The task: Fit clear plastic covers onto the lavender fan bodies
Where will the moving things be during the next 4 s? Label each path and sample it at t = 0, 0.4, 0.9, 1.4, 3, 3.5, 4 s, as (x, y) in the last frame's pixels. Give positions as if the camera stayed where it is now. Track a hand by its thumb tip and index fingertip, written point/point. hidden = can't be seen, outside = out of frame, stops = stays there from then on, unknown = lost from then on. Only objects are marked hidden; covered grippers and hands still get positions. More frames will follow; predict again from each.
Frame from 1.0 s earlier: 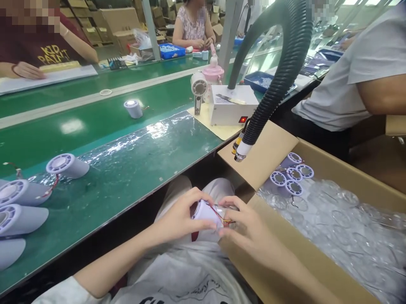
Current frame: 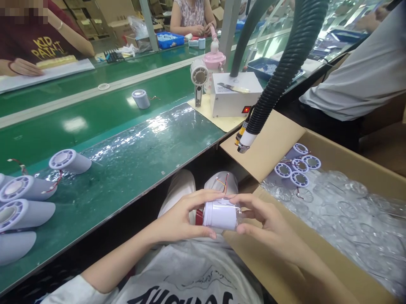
lavender fan body: (220, 215) (221, 216) (223, 218) (221, 212) (111, 99) stops
clear plastic cover: (226, 215) (226, 216) (228, 219) (225, 213) (110, 100) stops
lavender fan body: (70, 160) (70, 160) (70, 160) (70, 160) (70, 160) (95, 159) hidden
left hand: (218, 241)/(226, 196) (217, 245)/(227, 197) (217, 245)/(230, 200) (219, 230)/(222, 193) (65, 121)/(49, 132) (100, 158)/(98, 149) unknown
right hand: (234, 225)/(229, 204) (236, 211)/(229, 204) (235, 196)/(229, 213) (235, 236)/(235, 191) unknown

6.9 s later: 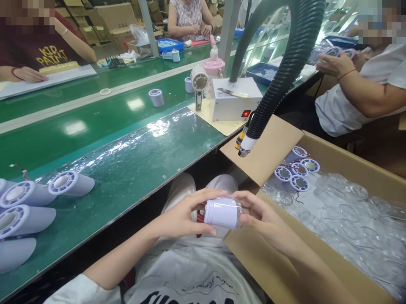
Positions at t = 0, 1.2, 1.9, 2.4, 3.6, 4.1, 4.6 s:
lavender fan body: (221, 212) (221, 208) (230, 187) (224, 169) (125, 104) (135, 105) (135, 105)
clear plastic cover: (227, 213) (225, 209) (233, 188) (226, 171) (126, 106) (136, 106) (136, 106)
lavender fan body: hidden hidden hidden hidden hidden (71, 182) (120, 193)
left hand: (220, 239)/(228, 194) (218, 224)/(222, 190) (226, 200)/(237, 172) (224, 178)/(233, 154) (134, 93)/(123, 104) (89, 171)/(72, 180) unknown
right hand: (237, 212)/(230, 200) (234, 226)/(229, 193) (239, 201)/(241, 181) (240, 178)/(235, 163) unknown

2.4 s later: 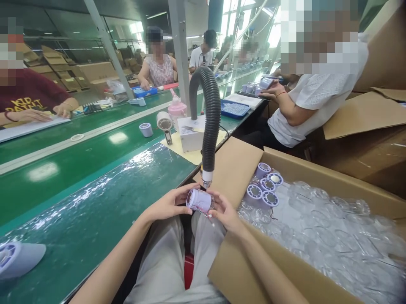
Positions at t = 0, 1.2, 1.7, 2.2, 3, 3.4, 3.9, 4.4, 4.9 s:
lavender fan body: (199, 201) (95, 152) (107, 150) stops
clear plastic cover: (202, 202) (96, 154) (107, 152) stops
lavender fan body: hidden hidden (5, 262) (75, 262) (174, 261) (174, 259) (179, 247) (185, 248) (190, 260)
clear plastic cover: hidden hidden hidden (190, 231) (196, 237) (196, 239) (195, 247) (198, 248) (196, 260)
left hand: (194, 214)/(201, 186) (101, 145)/(90, 155) (38, 240)/(14, 256) unknown

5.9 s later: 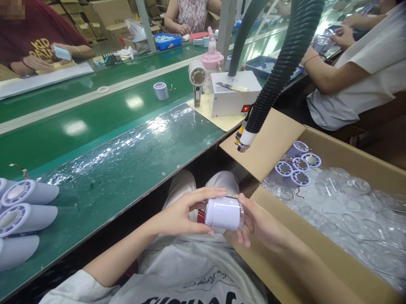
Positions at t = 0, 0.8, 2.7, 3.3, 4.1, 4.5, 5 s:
lavender fan body: (223, 213) (225, 211) (156, 92) stops
clear plastic cover: (227, 214) (228, 211) (157, 94) stops
lavender fan body: (29, 193) (29, 193) (159, 190) (208, 203) (216, 205) (219, 211) (220, 211)
clear plastic cover: hidden hidden (220, 195) (225, 201) (226, 207) (226, 211) (225, 212)
left hand: (215, 238)/(227, 194) (218, 237)/(225, 191) (153, 170)/(165, 177) (218, 225)/(217, 193) (215, 228)/(218, 187) (216, 234)/(222, 190) (216, 237)/(224, 192)
right hand: (233, 191)/(225, 213) (233, 226)/(226, 194) (222, 206)/(210, 186) (223, 195)/(228, 211) (227, 222)/(224, 202) (231, 222)/(227, 199) (235, 206)/(229, 200)

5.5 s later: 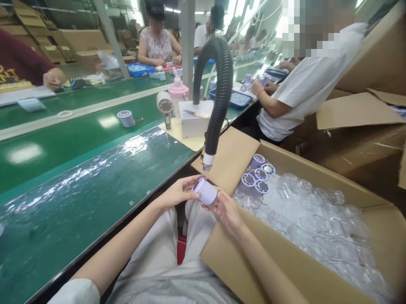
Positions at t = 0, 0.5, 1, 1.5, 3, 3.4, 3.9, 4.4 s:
lavender fan body: (205, 191) (202, 183) (202, 227) (197, 234) (200, 246) (200, 251) (195, 251) (199, 256)
clear plastic cover: (208, 193) (205, 185) (207, 228) (201, 234) (202, 246) (202, 251) (197, 252) (201, 257)
left hand: (203, 198)/(207, 176) (198, 189)/(202, 171) (196, 253)/(206, 213) (193, 248)/(199, 212) (190, 265)/(198, 219) (191, 272)/(199, 221) (197, 258)/(200, 236) (191, 275)/(198, 224)
right hand: (217, 191)/(210, 189) (214, 181)/(205, 182) (213, 207)/(208, 225) (208, 261)/(211, 214) (212, 254)/(203, 225) (210, 264)/(200, 230) (201, 266)/(196, 236) (211, 263)/(200, 234)

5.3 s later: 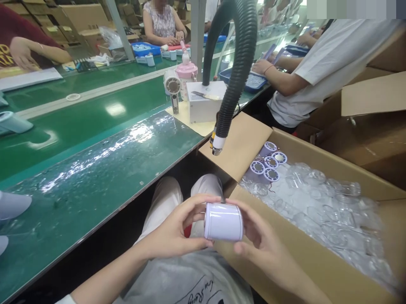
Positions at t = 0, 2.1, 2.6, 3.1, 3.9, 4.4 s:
clear plastic cover: hidden hidden (321, 172) (382, 207) hidden hidden
lavender fan body: (271, 175) (271, 175) (271, 175) (271, 175) (314, 197) (317, 194)
lavender fan body: (279, 158) (279, 158) (279, 158) (279, 158) (288, 159) (283, 157)

